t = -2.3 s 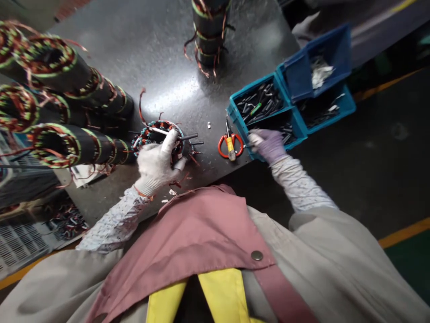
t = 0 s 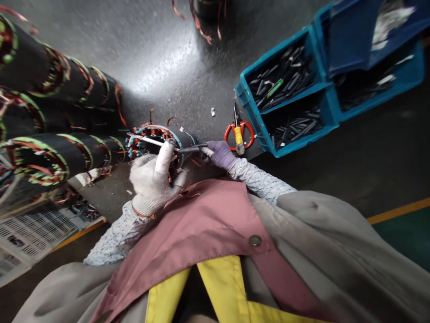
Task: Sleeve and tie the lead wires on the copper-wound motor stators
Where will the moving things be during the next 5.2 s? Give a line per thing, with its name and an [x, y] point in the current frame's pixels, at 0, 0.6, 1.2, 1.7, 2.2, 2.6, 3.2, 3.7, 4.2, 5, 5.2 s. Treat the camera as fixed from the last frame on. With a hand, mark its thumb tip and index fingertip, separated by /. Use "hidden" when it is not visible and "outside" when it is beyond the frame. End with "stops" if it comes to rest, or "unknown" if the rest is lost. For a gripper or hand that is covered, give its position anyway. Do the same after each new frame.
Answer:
copper-wound stator with sleeved leads: [153, 151] [149, 151] [150, 148] [152, 149] [149, 146] [148, 141] hidden hidden hidden hidden hidden
black insulating sleeve: [190, 150] [184, 153] [181, 146] [187, 147] [193, 144] hidden hidden hidden hidden hidden hidden
left hand: [183, 171]/[168, 136] [181, 171]/[166, 136] [180, 166]/[162, 134] [180, 168]/[162, 133] [178, 162]/[152, 131] [180, 159]/[155, 127] [156, 129]/[158, 124] [164, 149]/[166, 153] [135, 156]/[136, 154] [141, 166]/[146, 155] [146, 168]/[147, 146]
right hand: [203, 151]/[203, 155] [196, 155]/[193, 159] [195, 153]/[193, 154] [201, 152]/[200, 151] [197, 136]/[196, 150] [188, 146]/[188, 151] [196, 152]/[180, 129] [179, 161]/[165, 137] [177, 162]/[158, 140] [177, 164]/[158, 144] [176, 164]/[158, 145]

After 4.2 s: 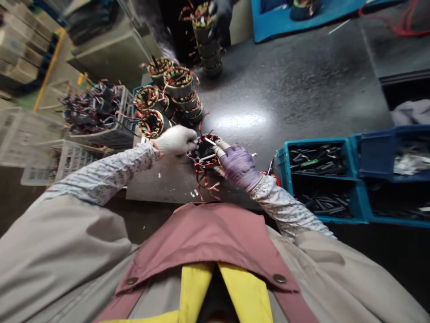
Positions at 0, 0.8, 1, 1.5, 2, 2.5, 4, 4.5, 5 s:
copper-wound stator with sleeved leads: [207, 153] [208, 152] [209, 152] [209, 153] [209, 153] [210, 153] [178, 174] stops
left hand: [195, 146]/[195, 147] [195, 153]/[200, 151] [198, 156]/[205, 146] [199, 153]/[206, 144] [207, 166]/[201, 167] [213, 173]/[217, 165] [220, 152]/[222, 154] [208, 167]/[209, 168] [213, 179]/[211, 180]
right hand: [215, 167]/[213, 147] [214, 167]/[211, 149] [214, 167]/[211, 149] [214, 167]/[210, 150] [216, 162]/[210, 147] [219, 124]/[209, 124] [221, 179]/[223, 162] [216, 172]/[219, 158] [213, 168]/[216, 159]

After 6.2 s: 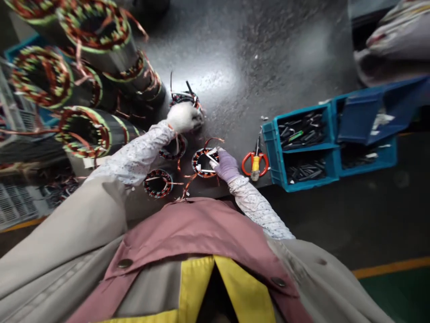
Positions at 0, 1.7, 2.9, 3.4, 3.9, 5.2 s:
copper-wound stator with sleeved leads: [187, 109] [187, 127] stops
left hand: [200, 122]/[201, 120] [198, 169]/[196, 169] [229, 192]/[223, 193] [244, 176]/[238, 166] [216, 172]/[211, 163] [214, 181]/[209, 171]
right hand: [212, 162]/[215, 148] [207, 171]/[204, 159] [221, 193]/[218, 169] [335, 161]/[318, 161] unknown

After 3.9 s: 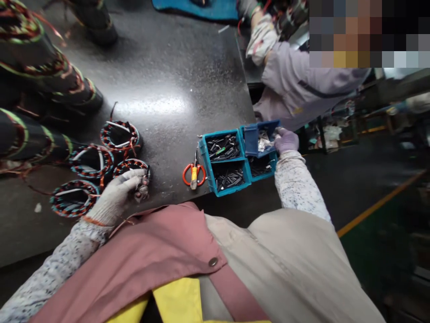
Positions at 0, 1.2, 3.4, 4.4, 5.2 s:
black marker pen with green label: [222, 152] [222, 152] hidden [233, 144] [130, 168]
left hand: [146, 181]/[145, 173] [142, 190]/[142, 181] unknown

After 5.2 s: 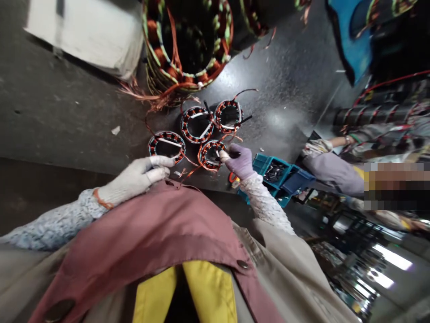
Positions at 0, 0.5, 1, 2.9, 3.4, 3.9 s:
black marker pen with green label: [230, 154] [223, 156] hidden [197, 144] [252, 184] [234, 199]

